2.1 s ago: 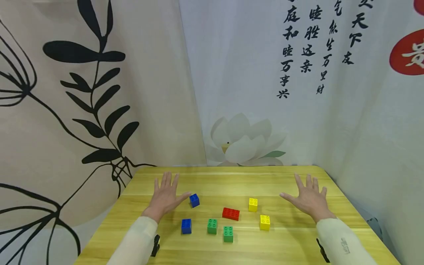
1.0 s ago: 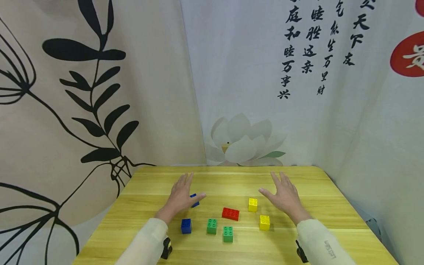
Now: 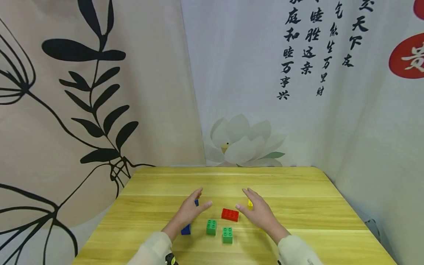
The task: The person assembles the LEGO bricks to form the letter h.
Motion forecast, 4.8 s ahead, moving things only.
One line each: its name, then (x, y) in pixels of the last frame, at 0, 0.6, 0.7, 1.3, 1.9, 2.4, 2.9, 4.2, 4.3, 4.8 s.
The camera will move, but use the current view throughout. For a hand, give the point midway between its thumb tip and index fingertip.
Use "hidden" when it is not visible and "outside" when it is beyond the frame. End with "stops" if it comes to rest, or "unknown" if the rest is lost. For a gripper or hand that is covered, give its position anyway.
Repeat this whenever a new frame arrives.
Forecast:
green LEGO brick: (211, 227) (211, 227) (211, 227) (211, 227) (212, 226) (214, 225) (216, 218) (224, 222) stops
left hand: (203, 194) (208, 207) (208, 210) (207, 220) (208, 223) (210, 222) (212, 215) (220, 221) stops
right hand: (235, 196) (228, 211) (227, 214) (225, 232) (223, 230) (223, 229) (221, 229) stops

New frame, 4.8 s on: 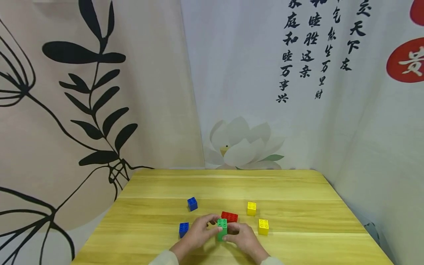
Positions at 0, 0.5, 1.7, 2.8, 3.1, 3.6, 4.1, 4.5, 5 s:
green LEGO brick: (222, 225) (213, 221) (205, 220) stops
green LEGO brick: (222, 236) (213, 233) (204, 230) stops
left hand: (219, 224) (210, 220) (207, 206) (227, 197) (234, 199) (238, 203) (241, 204) (242, 203) (246, 202)
right hand: (218, 232) (221, 231) (223, 222) (244, 205) (251, 205) (258, 211) (262, 220) (261, 224) (261, 225)

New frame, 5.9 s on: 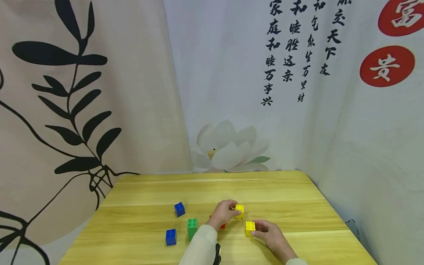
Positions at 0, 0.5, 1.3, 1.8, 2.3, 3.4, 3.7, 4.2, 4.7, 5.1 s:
yellow LEGO brick: (240, 211) (239, 211) (242, 205) (248, 210) (250, 216) stops
left hand: (236, 208) (235, 208) (238, 202) (244, 207) (246, 214) (248, 218) (248, 217) (243, 216) (239, 209) (232, 204)

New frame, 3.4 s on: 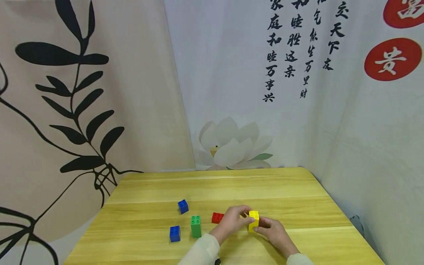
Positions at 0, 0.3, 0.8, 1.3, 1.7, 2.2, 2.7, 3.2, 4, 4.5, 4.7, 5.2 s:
left hand: (251, 216) (250, 215) (245, 213) (241, 206) (234, 201) (222, 190) (204, 188) (194, 191) (188, 204) (190, 214) (191, 215) (192, 218)
right hand: (250, 223) (249, 223) (249, 222) (249, 222) (251, 217) (252, 204) (250, 196) (239, 191) (218, 203) (220, 211) (220, 213) (221, 216)

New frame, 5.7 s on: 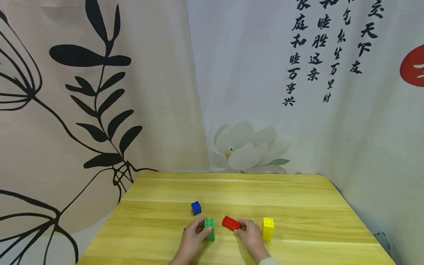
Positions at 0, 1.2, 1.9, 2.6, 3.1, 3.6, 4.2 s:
green LEGO brick: (209, 225) (220, 222) (233, 221) (247, 222) (253, 222) (254, 225) (255, 226)
green LEGO brick: (210, 236) (220, 234) (233, 232) (246, 234) (252, 234) stops
long red LEGO brick: (231, 223) (240, 200) (256, 200) (261, 209) (262, 212) (260, 215) (260, 217)
left hand: (206, 222) (218, 222) (231, 221) (245, 222) (251, 221) (253, 220) (251, 213)
right hand: (232, 226) (242, 203) (259, 201) (262, 209) (263, 211) (261, 215) (261, 216)

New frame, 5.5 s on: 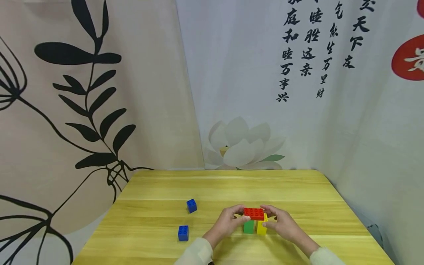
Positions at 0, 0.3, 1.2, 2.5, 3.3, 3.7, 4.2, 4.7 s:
green LEGO brick: (249, 223) (249, 223) (249, 224) (243, 223) (220, 221) stops
green LEGO brick: (248, 230) (249, 230) (249, 230) (242, 229) (220, 227) stops
yellow LEGO brick: (263, 222) (262, 224) (264, 222) (257, 223) (233, 220) stops
yellow LEGO brick: (261, 230) (262, 231) (262, 231) (256, 231) (232, 228) stops
long red LEGO brick: (254, 213) (254, 213) (254, 214) (248, 213) (224, 211) stops
left hand: (246, 213) (247, 214) (246, 213) (240, 213) (216, 212) (213, 211) (207, 206) (195, 204)
right hand: (256, 214) (255, 212) (258, 216) (250, 212) (225, 210) (225, 210) (229, 209) (228, 211)

